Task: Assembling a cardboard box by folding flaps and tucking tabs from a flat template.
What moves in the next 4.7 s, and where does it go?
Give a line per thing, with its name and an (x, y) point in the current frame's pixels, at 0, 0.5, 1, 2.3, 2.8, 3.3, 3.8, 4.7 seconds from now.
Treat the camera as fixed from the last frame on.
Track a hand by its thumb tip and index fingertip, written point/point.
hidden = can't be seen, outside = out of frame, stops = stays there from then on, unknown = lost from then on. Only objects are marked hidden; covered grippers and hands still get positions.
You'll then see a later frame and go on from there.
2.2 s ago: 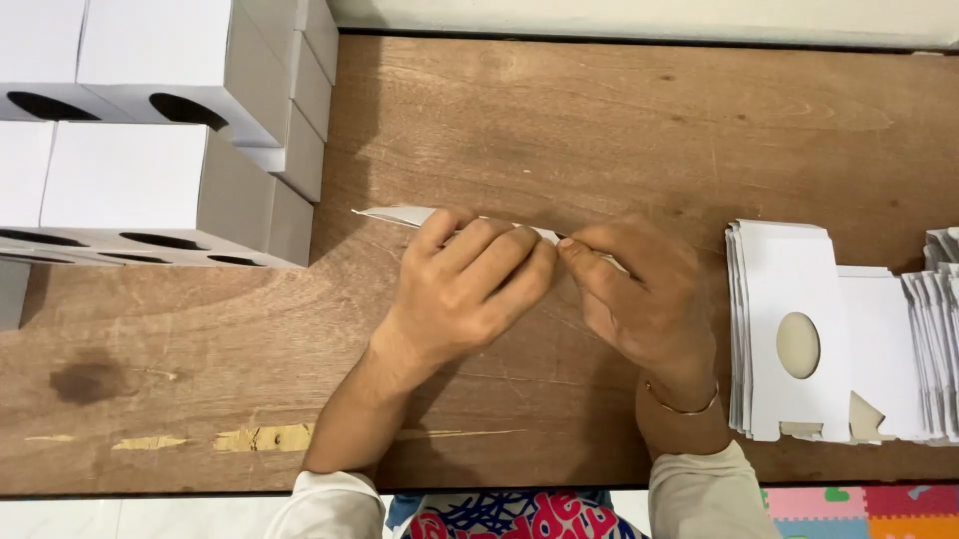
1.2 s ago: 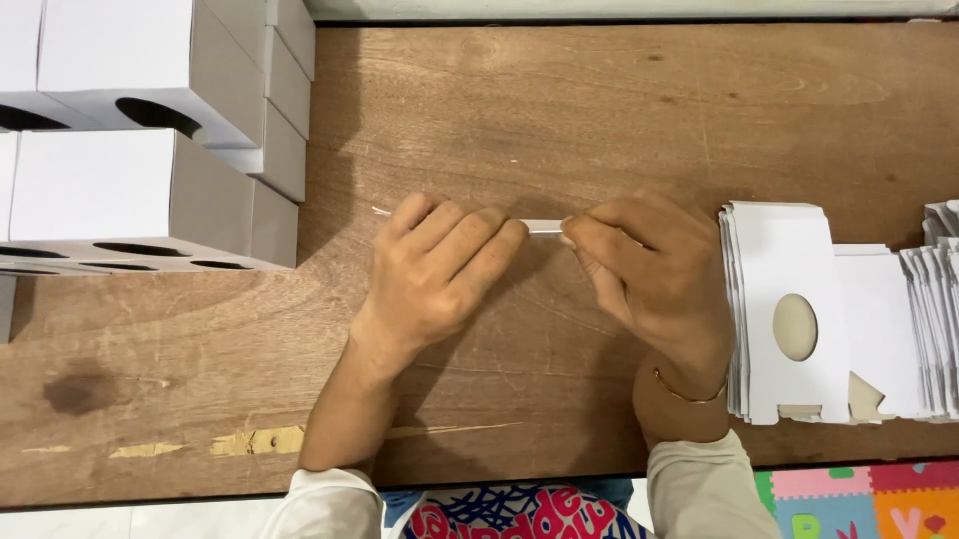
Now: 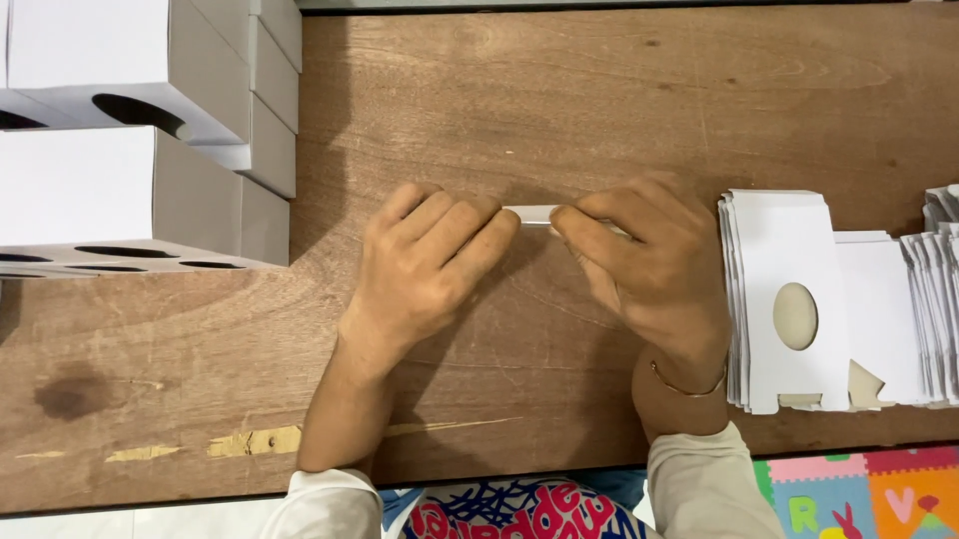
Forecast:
white cardboard box template with oval window: (533, 216) (530, 225) (537, 233) (529, 239) (530, 235) (531, 235) (530, 232) (527, 224)
left hand: (509, 215)/(507, 219) (500, 220)/(507, 223) (530, 222)/(527, 232) (512, 216)/(514, 228) (512, 214)/(514, 222) (509, 217)/(514, 224) (518, 231)/(520, 235) (499, 217)/(502, 225)
right hand: (569, 209)/(558, 223) (570, 207)/(551, 227) (582, 215)/(546, 229) (554, 210)/(538, 234) (566, 200)/(539, 225) (566, 205)/(535, 223) (535, 226)/(540, 231) (562, 212)/(560, 228)

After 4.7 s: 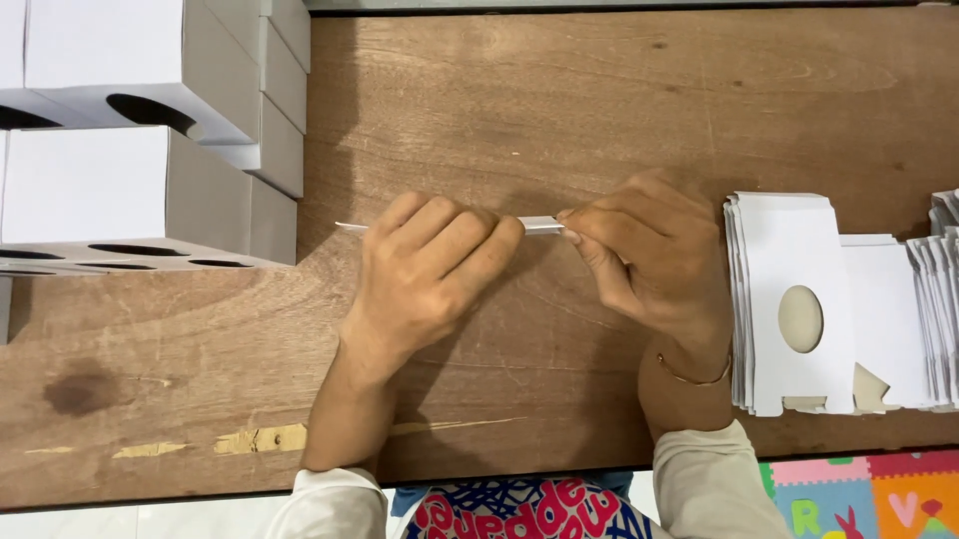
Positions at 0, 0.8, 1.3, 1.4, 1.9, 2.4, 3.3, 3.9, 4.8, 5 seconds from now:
white cardboard box template with oval window: (536, 226) (544, 227) (544, 215) (545, 221) (500, 121) (530, 123) (560, 216) (547, 225) (539, 239) (534, 216)
left hand: (509, 219)/(512, 227) (483, 207)/(493, 219) (471, 193)/(470, 203) (476, 190)/(472, 198) (416, 142)/(406, 129) (422, 148)/(406, 128) (566, 218)/(549, 181) (532, 205)/(532, 212) (516, 212)/(524, 219) (505, 207)/(514, 217)
right hand: (571, 214)/(568, 230) (592, 208)/(591, 229) (618, 191)/(616, 204) (617, 196)/(616, 213) (689, 183)/(714, 176) (609, 148)/(730, 56) (590, 184)/(575, 193) (577, 202)/(557, 213) (586, 203)/(548, 226) (573, 196)/(553, 219)

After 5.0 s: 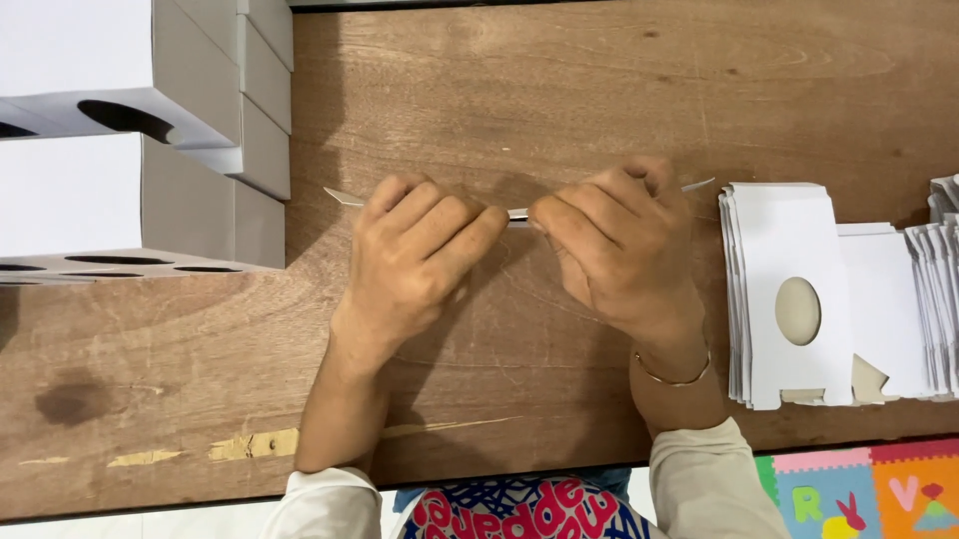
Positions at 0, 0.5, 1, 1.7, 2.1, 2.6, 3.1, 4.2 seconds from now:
white cardboard box template with oval window: (518, 217) (519, 204) (520, 210) (528, 226) (526, 229) (359, 211) (367, 222) (534, 211)
left hand: (488, 210)/(498, 219) (498, 205)/(504, 213) (481, 199)/(496, 202) (501, 196)/(515, 206) (502, 197)/(515, 209) (508, 208)/(514, 214) (529, 212)/(523, 216) (489, 183)/(480, 193)
right hand: (558, 196)/(539, 219) (545, 191)/(539, 209) (549, 188)/(543, 203) (555, 193)/(542, 208) (561, 201)/(539, 212) (547, 199)/(541, 215) (572, 201)/(546, 221) (598, 178)/(590, 207)

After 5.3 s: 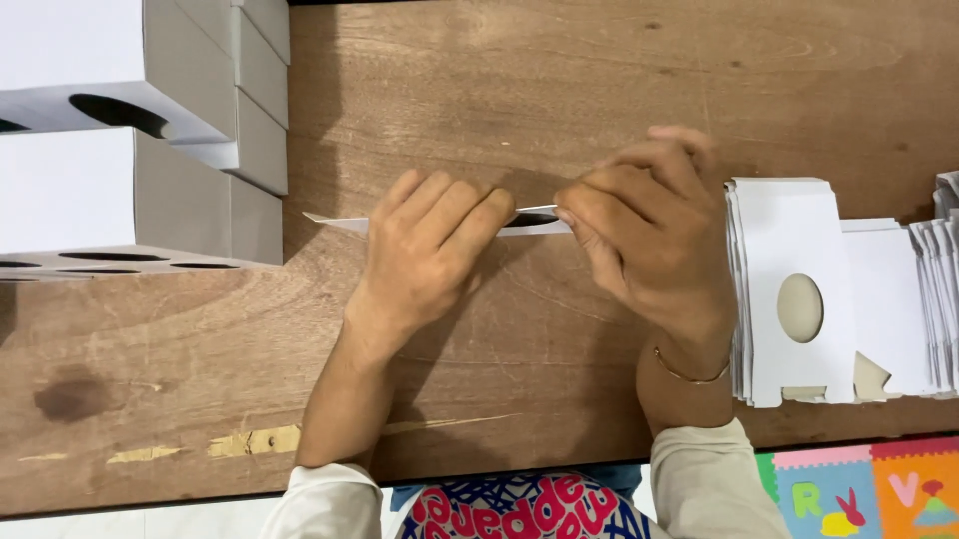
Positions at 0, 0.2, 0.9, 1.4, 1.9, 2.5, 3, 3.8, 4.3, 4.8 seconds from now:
white cardboard box template with oval window: (527, 223) (532, 205) (524, 116) (532, 149) (527, 131) (542, 164) (554, 161) (551, 130) (514, 109) (516, 120)
left hand: (501, 201)/(504, 204) (497, 196)/(500, 202) (354, 130)/(350, 127) (435, 148)/(419, 119) (537, 240)/(451, 100) (527, 280)/(477, 129) (506, 293)/(463, 137) (537, 245)/(461, 136) (535, 209)/(524, 196) (549, 207)/(524, 197)
right hand: (568, 192)/(568, 207) (581, 186)/(570, 204) (575, 172)/(722, 38) (541, 245)/(671, 55) (497, 245)/(647, 99) (576, 261)/(582, 201) (611, 204)/(623, 159) (586, 207)/(603, 207) (531, 220)/(557, 205) (561, 207)/(570, 207)

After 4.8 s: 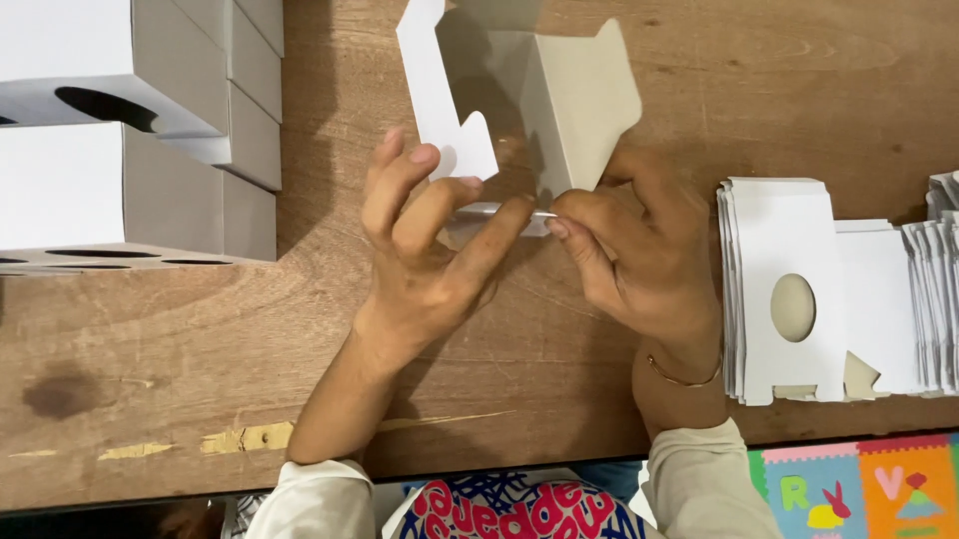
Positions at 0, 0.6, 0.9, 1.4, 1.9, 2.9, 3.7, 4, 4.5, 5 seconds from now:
white cardboard box template with oval window: (512, 120) (496, 115) (489, 118) (500, 121) (508, 121) (534, 117) (532, 125) (535, 130) (527, 125) (520, 116)
left hand: (545, 208)/(520, 199) (515, 185)/(523, 209) (532, 195)/(526, 205) (496, 188)/(509, 205) (500, 190)/(507, 200) (495, 200)/(492, 197) (512, 221)/(506, 211) (498, 212)/(504, 208) (482, 196)/(489, 207) (484, 192)/(473, 183)
right hand: (557, 208)/(566, 208) (549, 206)/(559, 213) (551, 202)/(560, 213) (552, 204)/(560, 212) (556, 203)/(561, 211) (564, 201)/(564, 215) (530, 217)/(536, 214) (529, 221)/(538, 220) (544, 208)/(549, 209) (550, 196)/(550, 195)

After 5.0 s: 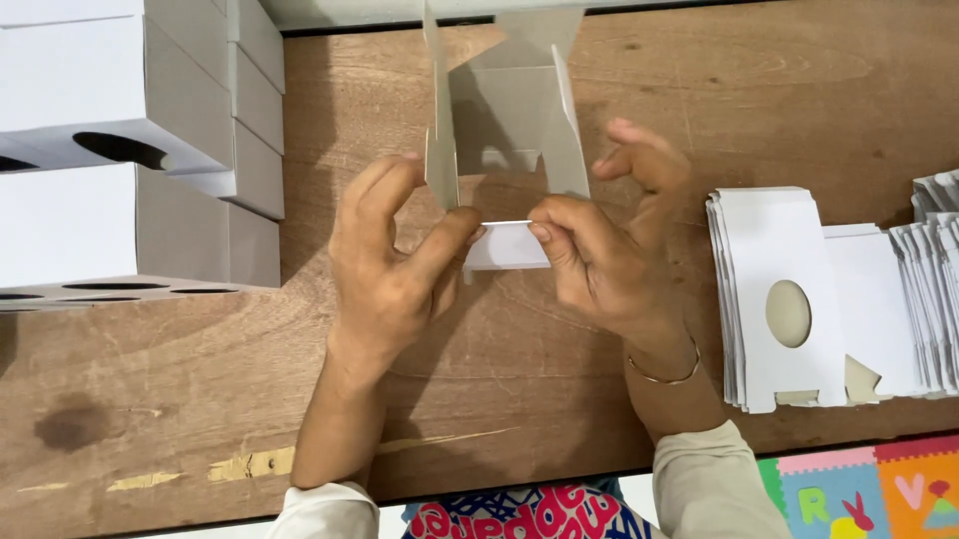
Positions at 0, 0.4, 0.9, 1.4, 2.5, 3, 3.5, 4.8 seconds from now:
white cardboard box template with oval window: (505, 142) (499, 130) (519, 141) (508, 146) (402, 200) (360, 191) (356, 197) (383, 186)
left hand: (474, 214)/(464, 206) (463, 214)/(453, 204) (478, 214)/(464, 200) (477, 211)/(461, 179) (406, 310)/(301, 165) (323, 287)/(304, 273) (314, 286)/(308, 277) (327, 264)/(346, 264)
right hand: (538, 216)/(538, 215) (565, 202)/(558, 208) (573, 213)/(563, 216) (565, 207)/(566, 216) (446, 256)/(443, 231) (402, 246)/(414, 233) (407, 238)/(422, 244) (392, 238)/(405, 243)

